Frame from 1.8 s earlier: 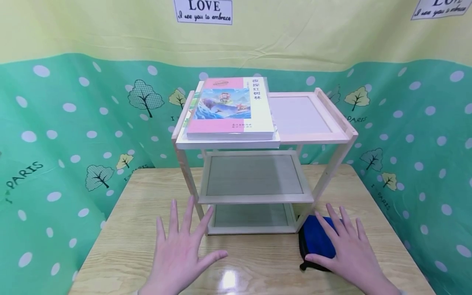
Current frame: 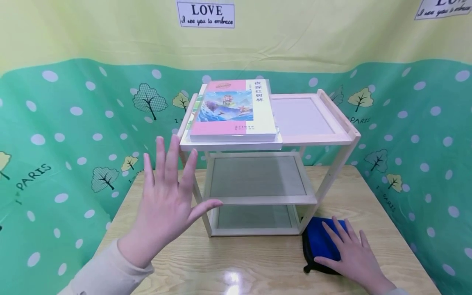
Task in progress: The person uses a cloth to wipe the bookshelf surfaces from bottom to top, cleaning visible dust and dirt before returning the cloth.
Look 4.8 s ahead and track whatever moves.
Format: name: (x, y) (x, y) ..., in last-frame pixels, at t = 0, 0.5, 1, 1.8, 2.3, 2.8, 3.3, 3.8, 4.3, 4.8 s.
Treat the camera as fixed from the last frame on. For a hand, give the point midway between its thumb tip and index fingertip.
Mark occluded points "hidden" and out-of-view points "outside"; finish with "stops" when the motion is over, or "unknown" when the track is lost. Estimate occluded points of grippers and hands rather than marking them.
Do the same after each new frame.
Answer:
left hand: (205, 180) (189, 144) (188, 135) stops
right hand: (318, 243) (316, 245) (314, 248) (316, 252) (315, 254) (317, 255) (323, 251) (325, 252) (327, 250) (329, 250)

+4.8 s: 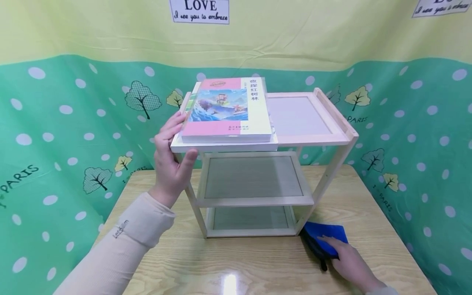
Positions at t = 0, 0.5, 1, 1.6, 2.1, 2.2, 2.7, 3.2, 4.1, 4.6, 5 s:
blue cloth with black edging: (324, 243) (324, 245) (323, 248) (319, 249) (314, 254) (312, 252) (303, 241) (297, 233) (286, 226) (279, 224) (276, 225)
right hand: (326, 251) (331, 254) (332, 255) (329, 257) (324, 262) (322, 260) (311, 252) (305, 247) (297, 233) (291, 231) (283, 232)

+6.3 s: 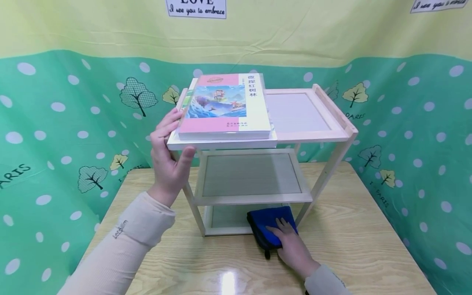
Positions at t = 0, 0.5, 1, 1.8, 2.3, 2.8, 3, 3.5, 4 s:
blue cloth with black edging: (272, 226) (271, 227) (270, 228) (264, 228) (258, 228) (253, 228) (252, 228) (247, 227) (242, 227)
right hand: (274, 239) (272, 241) (270, 242) (264, 242) (259, 242) (253, 241) (252, 241) (247, 241) (242, 240)

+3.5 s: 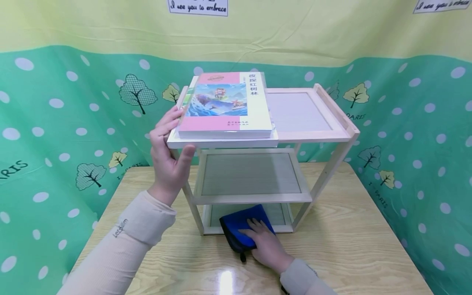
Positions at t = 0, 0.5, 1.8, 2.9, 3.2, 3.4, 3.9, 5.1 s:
blue cloth with black edging: (246, 227) (241, 226) (232, 224) (228, 226) stops
right hand: (245, 240) (241, 239) (228, 235) (220, 238) (219, 238) (219, 238) (219, 239) (221, 242)

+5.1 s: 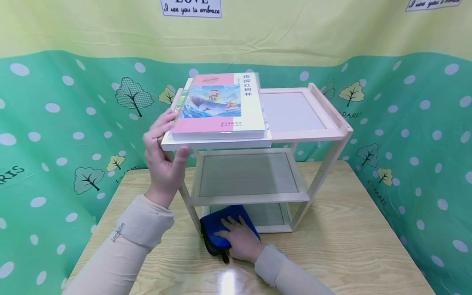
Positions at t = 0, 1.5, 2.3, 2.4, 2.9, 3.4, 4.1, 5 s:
blue cloth with black edging: (228, 229) (232, 228) (239, 229) (239, 229) (241, 228) (243, 228) (249, 228) (254, 228)
right hand: (220, 243) (229, 242) (236, 241) (237, 241) (239, 241) (241, 241) (246, 241) (252, 241)

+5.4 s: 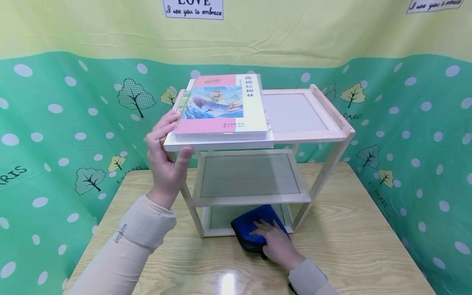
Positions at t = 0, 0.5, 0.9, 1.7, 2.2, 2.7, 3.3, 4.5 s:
blue cloth with black edging: (259, 229) (265, 227) (267, 225) (270, 224) (269, 224) (269, 225) (267, 226) (261, 228)
right hand: (257, 241) (264, 238) (266, 236) (267, 230) (267, 232) (266, 235) (263, 237) (256, 238)

